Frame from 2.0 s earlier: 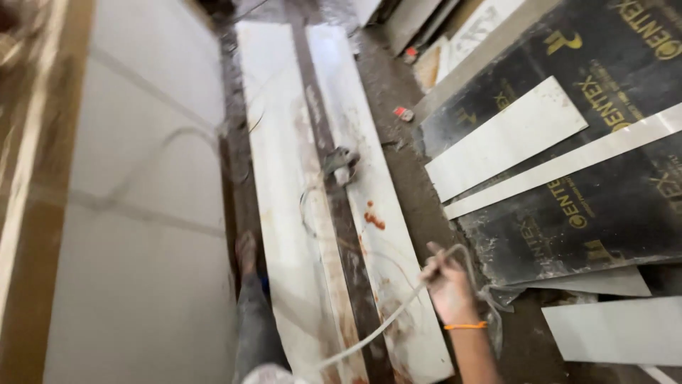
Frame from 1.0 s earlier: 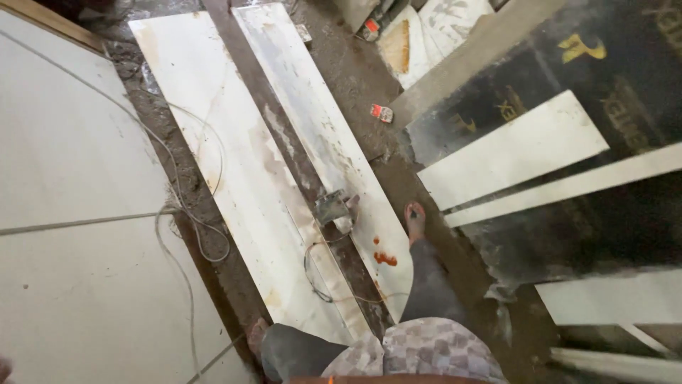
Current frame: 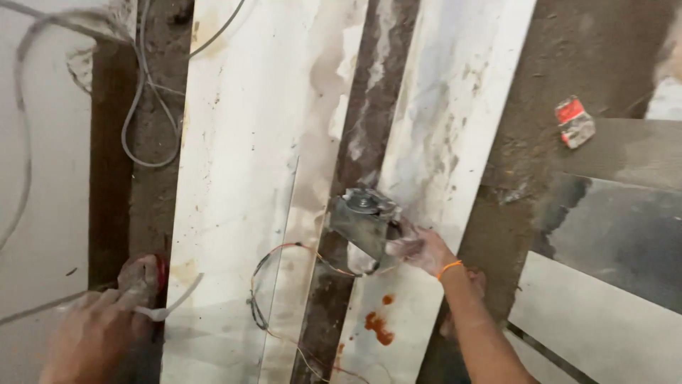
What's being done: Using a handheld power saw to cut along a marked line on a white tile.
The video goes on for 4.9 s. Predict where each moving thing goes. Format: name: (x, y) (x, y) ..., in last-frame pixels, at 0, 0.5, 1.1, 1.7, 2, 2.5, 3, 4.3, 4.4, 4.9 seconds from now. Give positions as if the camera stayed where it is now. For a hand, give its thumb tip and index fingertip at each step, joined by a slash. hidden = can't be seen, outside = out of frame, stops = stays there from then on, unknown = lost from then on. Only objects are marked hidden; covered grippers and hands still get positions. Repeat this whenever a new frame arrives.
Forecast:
red handheld tile saw: (370, 227) (357, 242) (333, 203) (345, 206) (334, 209) (324, 217) (321, 221) (339, 236) (347, 260) (377, 305)
thin translucent water hose: (160, 313) (105, 167) (159, 145) (159, 145) (159, 145) (159, 145) (159, 145) (218, 212) (197, 224) (239, 177)
taped orange power cord: (255, 304) (255, 304) (255, 298) (271, 323) stops
left hand: (125, 320)/(122, 298) (99, 199)/(71, 185) (271, 267)/(265, 249) (258, 271)/(248, 249) (295, 232)/(317, 198) (333, 242)/(352, 230) (259, 183)/(280, 165) (225, 217)/(220, 214) (251, 202)/(263, 179) (360, 185)/(342, 180)
right hand: (412, 222)/(402, 236) (397, 249)/(391, 244) (390, 216)/(388, 219) (402, 225)/(378, 219) (380, 232)/(354, 229) (357, 251)/(341, 238) (320, 256)/(336, 236) (345, 290)/(372, 264) (354, 314)/(383, 286) (376, 350)/(386, 313)

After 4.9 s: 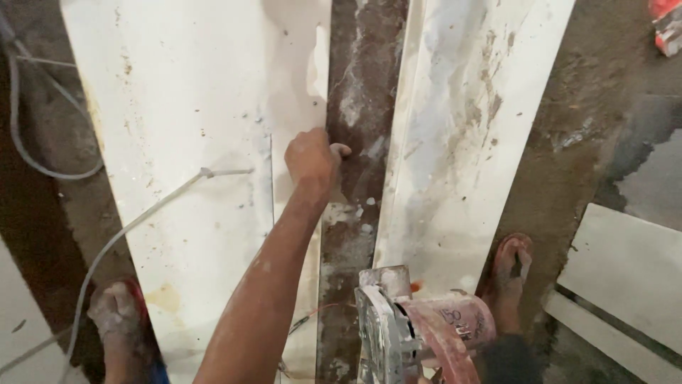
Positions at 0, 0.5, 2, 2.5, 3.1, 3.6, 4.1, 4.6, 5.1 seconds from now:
red handheld tile saw: (418, 325) (431, 311) (431, 318) (386, 278) (332, 233) (316, 219) (300, 212) (281, 213) (274, 205)
thin translucent water hose: (186, 185) (186, 185) (186, 185) (132, 220) (63, 312) (88, 348) (45, 349) (101, 347) (108, 332)
left hand: (351, 146)/(327, 144) (340, 168)/(303, 161) (239, 36)/outside (207, 195)/(192, 171) (92, 332)/(60, 283) (134, 349)/(137, 344) (164, 318)/(170, 321) (217, 273)/(208, 255) (229, 263)/(225, 242)
right hand: (414, 347)/(417, 299) (439, 341)/(442, 293) (437, 345)/(436, 300) (388, 317)/(408, 275) (325, 266)/(351, 225) (303, 255)/(328, 220) (290, 246)/(311, 208) (278, 246)/(305, 206) (267, 242)/(292, 205)

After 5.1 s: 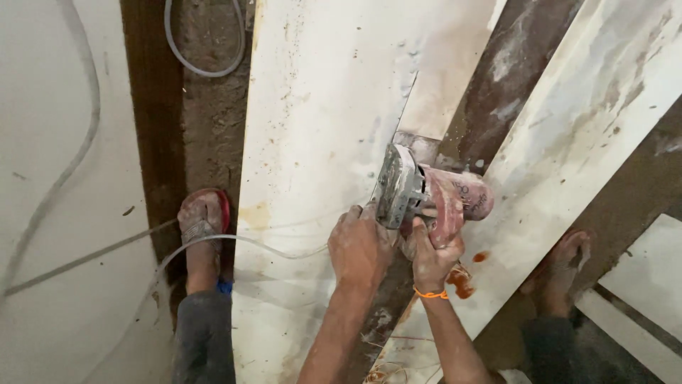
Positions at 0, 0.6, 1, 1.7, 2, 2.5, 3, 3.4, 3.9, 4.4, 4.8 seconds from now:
red handheld tile saw: (428, 190) (429, 192) (444, 188) (448, 175) (449, 168) (459, 162) (469, 149) (478, 142) (485, 136) stops
thin translucent water hose: (282, 254) (283, 251) (296, 241) (321, 226) (321, 224) (330, 224) (341, 218) (346, 218) (350, 219) stops
left hand: (378, 226)/(373, 207) (380, 220)/(373, 192) (374, 214)/(383, 187) (402, 217)/(389, 169) (400, 212)/(393, 162) (406, 202)/(401, 153) (401, 193)/(407, 141) (414, 186)/(412, 134) (417, 178)/(416, 126) stops
right hand: (414, 219)/(444, 194) (409, 217)/(442, 190) (422, 218)/(451, 190) (420, 210)/(444, 192) (420, 206)/(434, 199) (430, 196)/(439, 194) (437, 184)/(449, 181) (443, 177)/(456, 173) (448, 170)/(465, 163) (453, 167)/(467, 161) (453, 166)/(471, 158)

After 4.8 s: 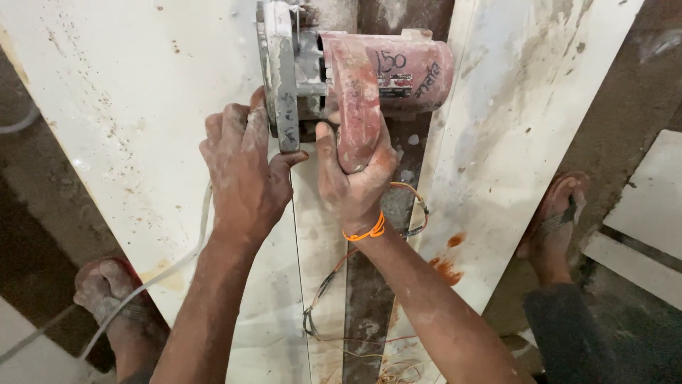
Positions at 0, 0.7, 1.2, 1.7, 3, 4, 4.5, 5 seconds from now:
red handheld tile saw: (347, 73) (347, 69) (345, 67) (347, 77) (348, 68) (348, 62) (348, 57) (346, 54)
thin translucent water hose: (194, 253) (192, 254) (189, 259) (192, 264) (191, 265) (184, 265) (179, 267) (176, 270)
left hand: (298, 153)/(263, 88) (298, 150)/(261, 82) (295, 145)/(257, 80) (296, 156)/(256, 93) (300, 155)/(257, 88) (300, 147)/(257, 79) (298, 145)/(255, 76) (296, 140)/(254, 69)
right hand: (322, 129)/(340, 111) (323, 124)/(339, 109) (321, 121)/(337, 105) (318, 134)/(329, 130) (321, 128)/(335, 114) (320, 119)/(335, 103) (321, 114)/(333, 102) (319, 110)/(331, 98)

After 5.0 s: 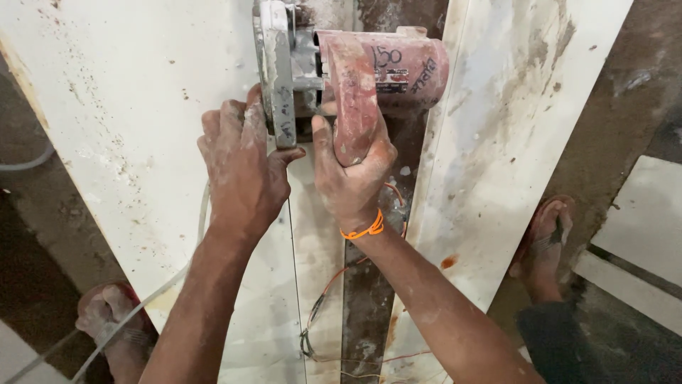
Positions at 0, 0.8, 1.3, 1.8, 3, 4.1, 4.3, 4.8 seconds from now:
red handheld tile saw: (343, 69) (345, 65) (344, 59) (345, 56) (346, 54) (344, 46) (343, 44) (343, 40)
thin translucent water hose: (181, 274) (175, 276) (172, 275) (167, 277) (165, 275) (160, 275) stops
left hand: (297, 150)/(258, 84) (294, 147)/(255, 79) (291, 140)/(257, 74) (287, 139)/(254, 71) (288, 135)/(254, 66) (290, 128)/(252, 57) (291, 127)/(252, 58) (285, 124)/(248, 53)
right hand: (318, 121)/(330, 109) (318, 114)/(330, 103) (318, 108)/(329, 98) (316, 105)/(333, 92) (315, 100)/(331, 86) (315, 92)/(330, 74) (312, 89)/(330, 72) (311, 85)/(325, 69)

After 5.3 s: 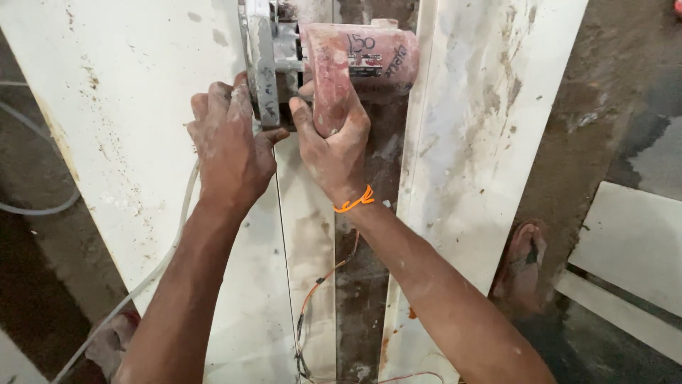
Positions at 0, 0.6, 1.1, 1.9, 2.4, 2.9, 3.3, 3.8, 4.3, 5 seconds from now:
red handheld tile saw: (323, 58) (344, 24) (326, 6) outside outside outside outside outside outside outside
thin translucent water hose: (163, 265) (171, 256) (117, 262) (156, 147) (196, 60) (192, 22) (189, 15) (184, 6) (183, 4) outside
left hand: (279, 134)/(247, 75) (309, 99)/(259, 43) (285, 87)/(261, 59) (310, 34)/outside (308, 30)/outside (302, 14)/outside (305, 7)/outside outside outside outside
right hand: (297, 99)/(307, 90) (313, 85)/(321, 85) (300, 68)/(310, 23) (320, 41)/(329, 38) outside/(331, 0) outside outside outside outside outside

